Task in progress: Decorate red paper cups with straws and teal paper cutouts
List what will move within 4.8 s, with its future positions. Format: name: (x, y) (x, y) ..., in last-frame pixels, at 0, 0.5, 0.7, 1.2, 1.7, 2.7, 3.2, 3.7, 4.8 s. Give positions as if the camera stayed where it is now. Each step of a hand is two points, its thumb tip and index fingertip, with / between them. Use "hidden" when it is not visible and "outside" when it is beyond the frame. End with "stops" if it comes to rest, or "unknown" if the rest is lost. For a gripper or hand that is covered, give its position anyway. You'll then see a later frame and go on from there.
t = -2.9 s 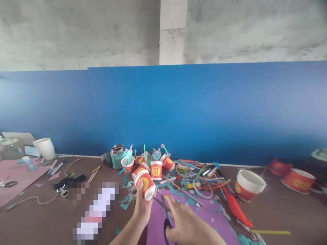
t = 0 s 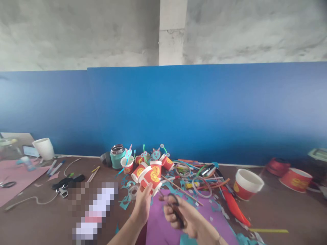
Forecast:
red paper cup: (150, 180) (149, 184) (155, 188) (158, 188) (163, 194) (164, 194) (152, 185) (144, 181) (161, 191)
wooden stick: (184, 191) (184, 191) (184, 191) (178, 181) (181, 186) (171, 202) (166, 197) (169, 198) hidden
left hand: (152, 182)/(151, 179) (157, 189)/(145, 177) (161, 194)/(150, 179) (160, 195)/(152, 178) (165, 201)/(159, 181) (168, 201)/(160, 183) (156, 191)/(156, 194) (144, 184)/(147, 181) (165, 195)/(155, 181)
right hand: (164, 200)/(160, 200) (176, 214)/(171, 197) (176, 208)/(171, 199) (185, 190)/(183, 191) (174, 190)/(170, 187) (176, 195)/(168, 182) (174, 203)/(164, 189) (185, 207)/(190, 219) (167, 204)/(164, 179)

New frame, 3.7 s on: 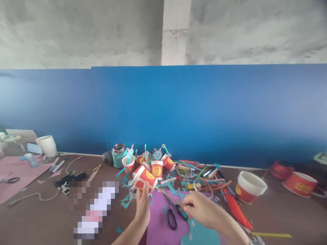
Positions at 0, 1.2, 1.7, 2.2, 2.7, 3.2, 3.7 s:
red paper cup: (145, 180) (162, 192) (168, 196) (162, 204) (160, 201) stops
wooden stick: (170, 198) hidden hidden (181, 193) stops
left hand: (145, 184)/(148, 180) (166, 195)/(156, 181) (165, 200)/(158, 183) (142, 186)/(144, 178) stops
right hand: (186, 208)/(192, 220) (168, 204)/(165, 179) (167, 210)/(165, 182) (161, 216)/(159, 194) (181, 184)/(175, 182) (179, 162)/(180, 159) (177, 162)/(177, 158)

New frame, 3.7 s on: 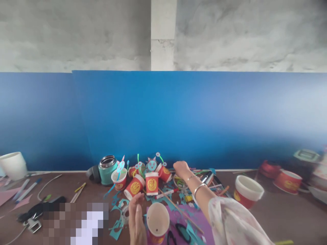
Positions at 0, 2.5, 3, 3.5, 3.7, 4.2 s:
bunch of blue and green straws: hidden (200, 207) (194, 208) (193, 210) (194, 214) (193, 221)
left hand: (137, 204)/(140, 196) (196, 215)/(196, 217) (194, 213)/(194, 215) (193, 215)/(191, 206) (197, 216)/(194, 210) (193, 211)/(205, 229)
right hand: (173, 170)/(173, 165) (204, 198)/(194, 192) unknown

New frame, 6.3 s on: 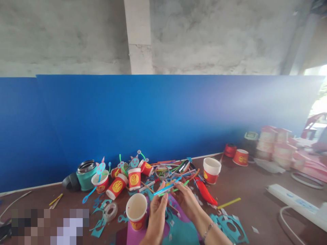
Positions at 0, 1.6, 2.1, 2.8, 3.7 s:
bunch of blue and green straws: (171, 187) (175, 223) (174, 223) (170, 215) (172, 216)
left hand: (167, 194)/(165, 187) (174, 198)/(180, 204) (177, 201)/(181, 205) (176, 201)/(177, 204) (177, 203)/(181, 203)

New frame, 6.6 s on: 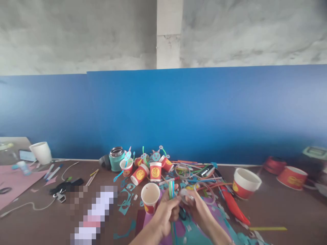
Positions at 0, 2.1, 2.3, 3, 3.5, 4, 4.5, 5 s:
left hand: (182, 196)/(179, 194) (183, 196)/(180, 198) (183, 195)/(179, 199) (184, 197)/(182, 201) (181, 194)/(180, 199) (183, 196)/(181, 199) (180, 194)/(178, 197) (182, 196)/(181, 200)
right hand: (183, 192)/(184, 198) (185, 197)/(186, 202) (186, 199)/(187, 206) (186, 204)/(185, 205) (185, 197)/(185, 208) (185, 202)/(186, 207) (185, 200)/(184, 206) unknown

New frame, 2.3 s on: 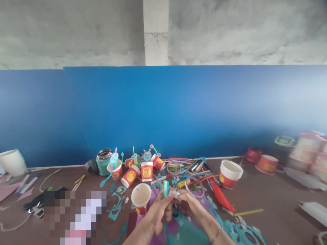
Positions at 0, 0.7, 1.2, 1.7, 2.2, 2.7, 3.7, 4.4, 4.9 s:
roll of clear tape: (175, 195) (176, 197) (176, 198) (177, 198) (175, 196) hidden (177, 189) (179, 191) (179, 193)

